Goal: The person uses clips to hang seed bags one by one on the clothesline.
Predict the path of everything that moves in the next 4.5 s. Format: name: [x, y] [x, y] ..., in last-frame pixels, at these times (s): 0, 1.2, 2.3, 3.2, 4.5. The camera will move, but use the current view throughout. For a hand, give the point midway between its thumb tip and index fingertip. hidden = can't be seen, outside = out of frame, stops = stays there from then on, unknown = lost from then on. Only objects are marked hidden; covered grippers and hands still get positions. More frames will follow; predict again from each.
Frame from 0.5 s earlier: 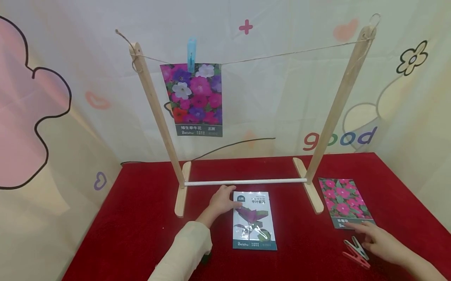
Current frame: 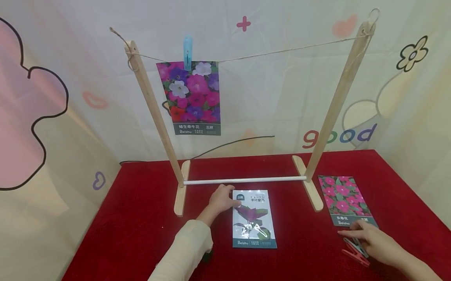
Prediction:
white seed packet with purple leaves: [254, 219] [254, 218] [251, 217] [249, 216] [247, 208]
gray clothespin: [356, 247] [354, 247] [356, 246] [354, 233] [338, 204]
left hand: [239, 192] [239, 191] [235, 188] [234, 186] [234, 176]
right hand: [341, 232] [345, 236] [350, 234] [346, 223] [332, 198]

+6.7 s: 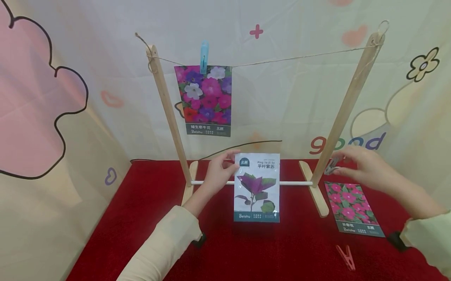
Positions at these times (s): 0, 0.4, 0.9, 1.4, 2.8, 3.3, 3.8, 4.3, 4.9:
white seed packet with purple leaves: [257, 187] [258, 183] [258, 176] [259, 170] [262, 151] [262, 145] [262, 136] [263, 129] [265, 121]
gray clothespin: [331, 166] [331, 157] [328, 149] [326, 139] [318, 111] [317, 98] [315, 86] [313, 73] [308, 58]
left hand: [241, 156] [241, 153] [241, 145] [240, 140] [239, 122] [239, 116] [238, 108] [238, 101] [239, 93]
right hand: [327, 164] [327, 157] [324, 148] [322, 139] [315, 111] [315, 98] [313, 85] [310, 71] [307, 56]

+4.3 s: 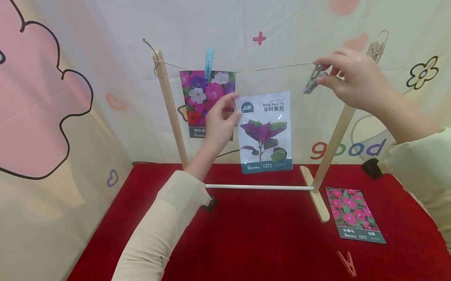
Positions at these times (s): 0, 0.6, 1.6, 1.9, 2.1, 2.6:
white seed packet with purple leaves: [266, 133] [267, 126] [271, 116] [272, 114] stops
gray clothespin: [314, 79] [310, 64] [302, 53] [297, 52] [295, 52] [292, 54]
left hand: [241, 105] [242, 98] [247, 89] [247, 87] stops
right hand: [312, 77] [309, 63] [304, 51] [298, 50] [296, 50] [293, 53]

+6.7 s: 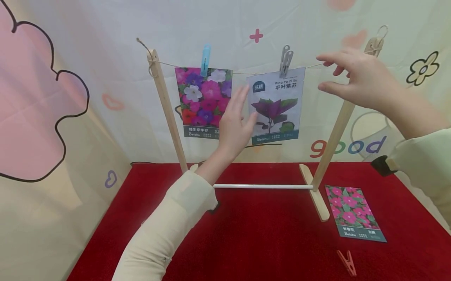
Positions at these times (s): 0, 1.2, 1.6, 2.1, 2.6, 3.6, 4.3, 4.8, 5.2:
left hand: [253, 101] [250, 128] [245, 138] [243, 152] [240, 166] [234, 184] [233, 189] stops
right hand: [315, 77] [320, 118] [323, 132] [328, 152] [327, 170] [335, 195] [334, 203] [335, 210] [334, 213]

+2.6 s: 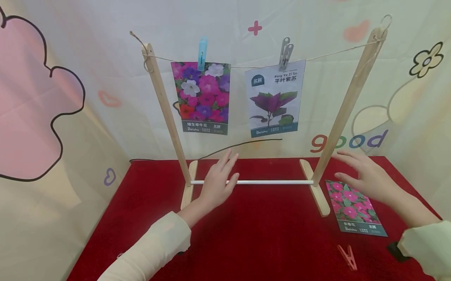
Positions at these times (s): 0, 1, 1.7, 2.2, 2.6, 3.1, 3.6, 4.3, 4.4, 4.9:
pink flower seed packet: [354, 208] [354, 208] [354, 208] [353, 206] [352, 207] [352, 211] [351, 219] [354, 229] [355, 230] [351, 237]
pink clothespin: [347, 258] [347, 258] [347, 258] [347, 258] [347, 258] [347, 258] [347, 258] [352, 265] [352, 265] [345, 272]
left hand: [240, 162] [234, 181] [233, 186] stops
right hand: [328, 165] [335, 190] [335, 199] [335, 206] [334, 209] [334, 213] [333, 220] [336, 233] [336, 234] [332, 244]

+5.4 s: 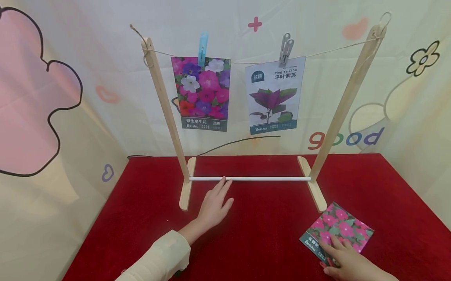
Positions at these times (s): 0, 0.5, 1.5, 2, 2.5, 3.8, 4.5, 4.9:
pink flower seed packet: [338, 235] [326, 237] [319, 236] [319, 236] [319, 236] [321, 235] [310, 240] [304, 241]
pink clothespin: [327, 269] [305, 268] [291, 264] [291, 263] [292, 264] [305, 267] [316, 259] [321, 254]
left hand: [234, 186] [236, 186] [249, 193] [264, 207] [276, 219] [289, 232] [279, 234] [274, 234]
right hand: [317, 248] [305, 255] [281, 247] [280, 250] [282, 251] [293, 249] [304, 242] [312, 242]

